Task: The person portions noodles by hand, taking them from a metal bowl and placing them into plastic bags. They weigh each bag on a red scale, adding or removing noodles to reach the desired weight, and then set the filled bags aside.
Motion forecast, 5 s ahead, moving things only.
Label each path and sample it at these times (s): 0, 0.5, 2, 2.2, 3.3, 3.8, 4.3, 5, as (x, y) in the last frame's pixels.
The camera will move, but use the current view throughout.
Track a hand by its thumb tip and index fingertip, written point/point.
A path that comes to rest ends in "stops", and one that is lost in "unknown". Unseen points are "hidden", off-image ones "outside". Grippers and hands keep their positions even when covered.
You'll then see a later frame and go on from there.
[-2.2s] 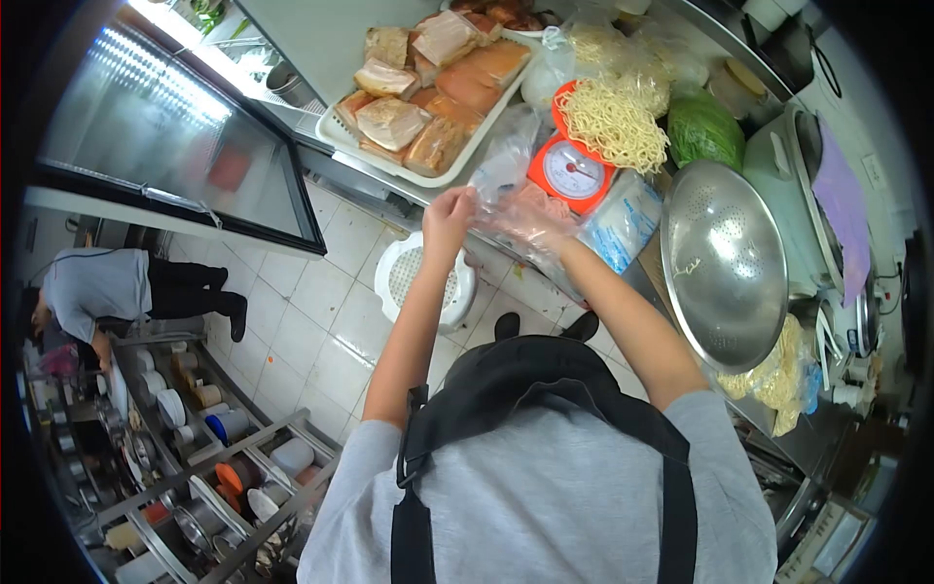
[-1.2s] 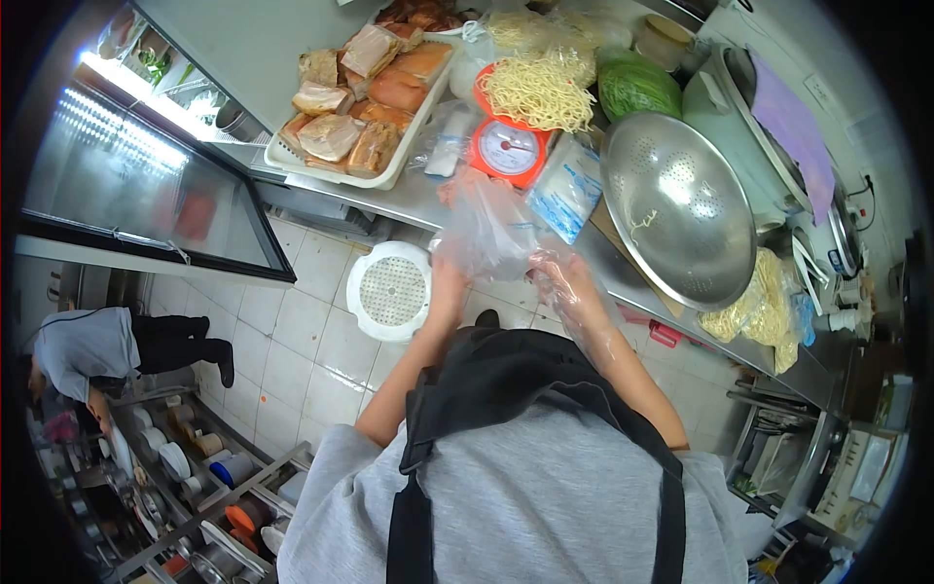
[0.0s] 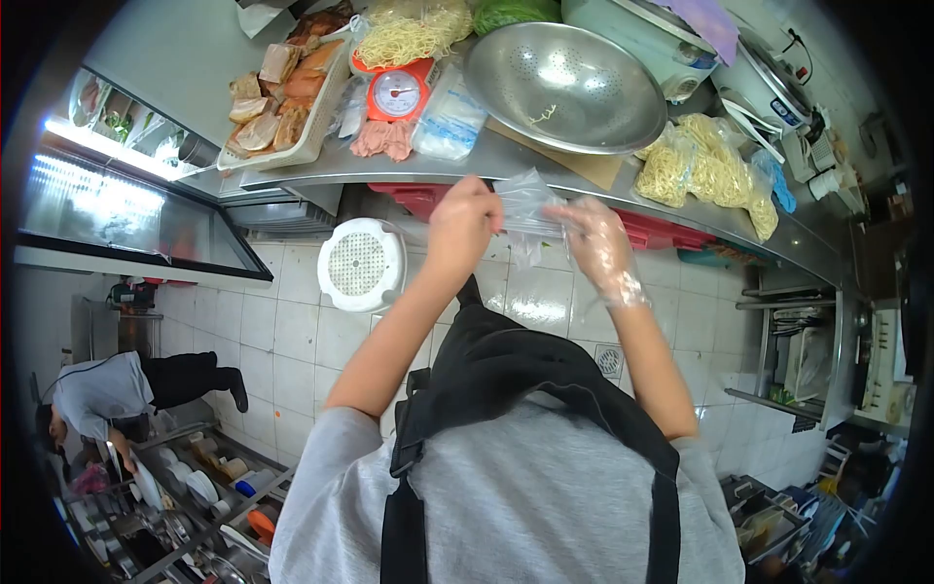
clear plastic bag: (528, 210) (385, 139) (256, 35) outside (561, 54) (554, 75) (541, 63) (520, 62)
portion of yellow noodles: (400, 42) (400, 42) outside outside (572, 92) (555, 78) (539, 67) (521, 69)
left hand: (482, 218)/(493, 213) (368, 179)/(383, 153) (231, 58)/(215, 30) (271, 15)/outside (563, 64)/(575, 45) (542, 77)/(553, 56) (522, 66)/(538, 37) (506, 66)/(514, 33)
right hand: (569, 231)/(552, 208) (574, 141)/(636, 73) outside outside (562, 58)/(551, 63) (568, 65)/(579, 54) (563, 60)/(574, 64) (538, 89)/(543, 76)

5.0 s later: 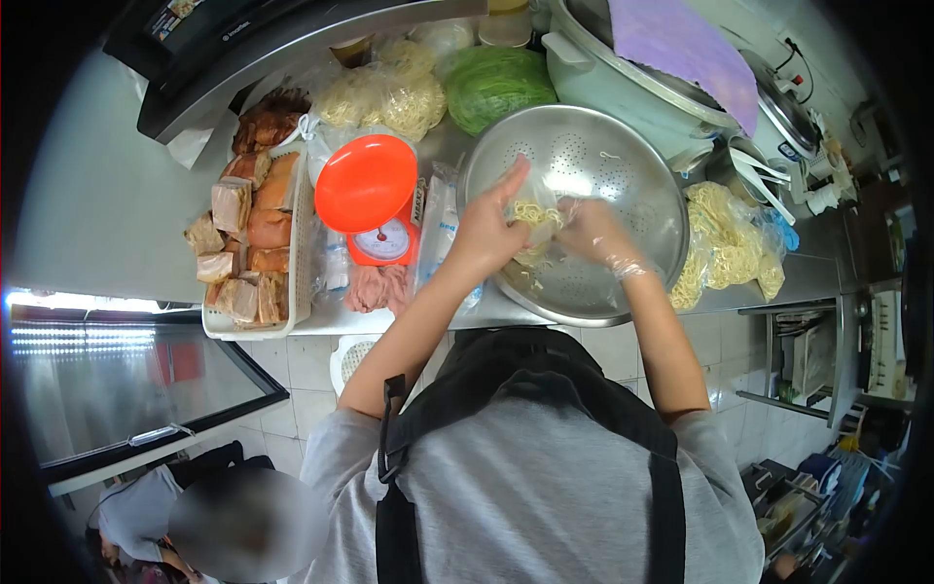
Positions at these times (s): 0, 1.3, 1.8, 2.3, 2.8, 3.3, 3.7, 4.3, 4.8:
clear plastic bag: (534, 216) (525, 187) (497, 196) (497, 209) (522, 212) (525, 207) (526, 204) (411, 99) (439, 131)
portion of yellow noodles: (534, 220) (521, 194) (499, 202) (498, 211) (523, 213) (524, 207) (526, 207) (413, 109) (441, 138)
left hand: (518, 225)/(519, 166) (508, 197)/(518, 123) (466, 197)/(461, 139) (465, 222)/(460, 160) (490, 232)/(486, 175) (508, 217)/(505, 153) (491, 191)/(477, 152) (387, 54)/(394, 44) (418, 60)/(430, 64)
right hand: (553, 235)/(555, 207) (568, 222)/(568, 218) (517, 261)/(517, 255) (552, 284)/(546, 280) (598, 299)/(597, 296) (543, 188)/(522, 176) (565, 189)/(584, 191) (672, 263)/(679, 259) (676, 254)/(688, 253)

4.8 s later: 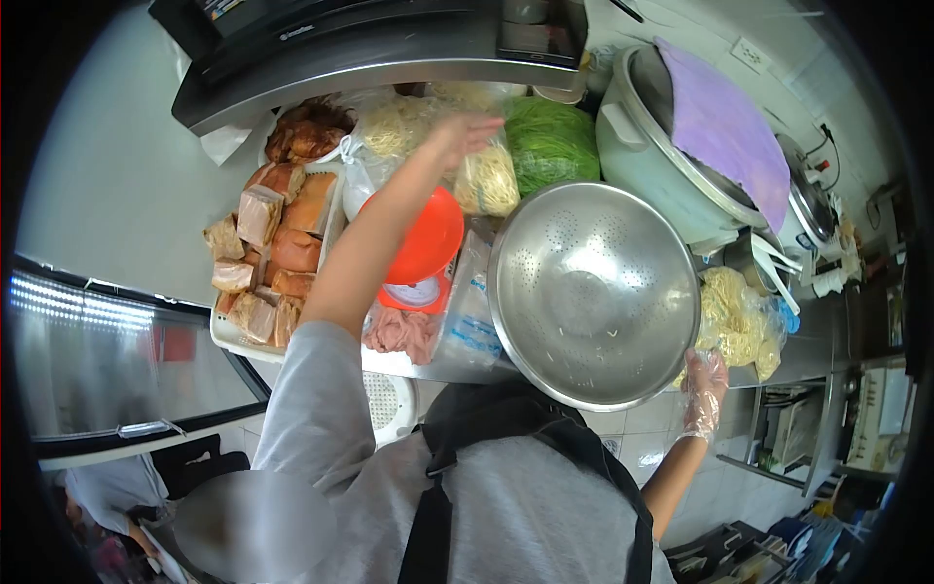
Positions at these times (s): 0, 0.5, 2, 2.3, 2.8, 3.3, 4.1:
glass refrigerator door: (120, 362) (120, 362) (123, 350) (121, 306) (106, 351) (106, 351) hidden
pink cloth: (403, 333) (403, 333) (403, 333) (403, 333) (405, 336) (341, 296) (421, 229)
left hand: (479, 110)/(488, 113) (385, 154)/(385, 135) (95, 369)/(90, 369) (99, 319)/(86, 327) (413, 334)/(404, 324) (328, 286)/(316, 262) (420, 233)/(419, 218)
right hand: (690, 349)/(700, 347) (698, 308)/(694, 308) (591, 290)/(606, 275) (598, 301)/(612, 280) (583, 326)/(592, 302) (595, 327)/(598, 305) (597, 335)/(606, 313)

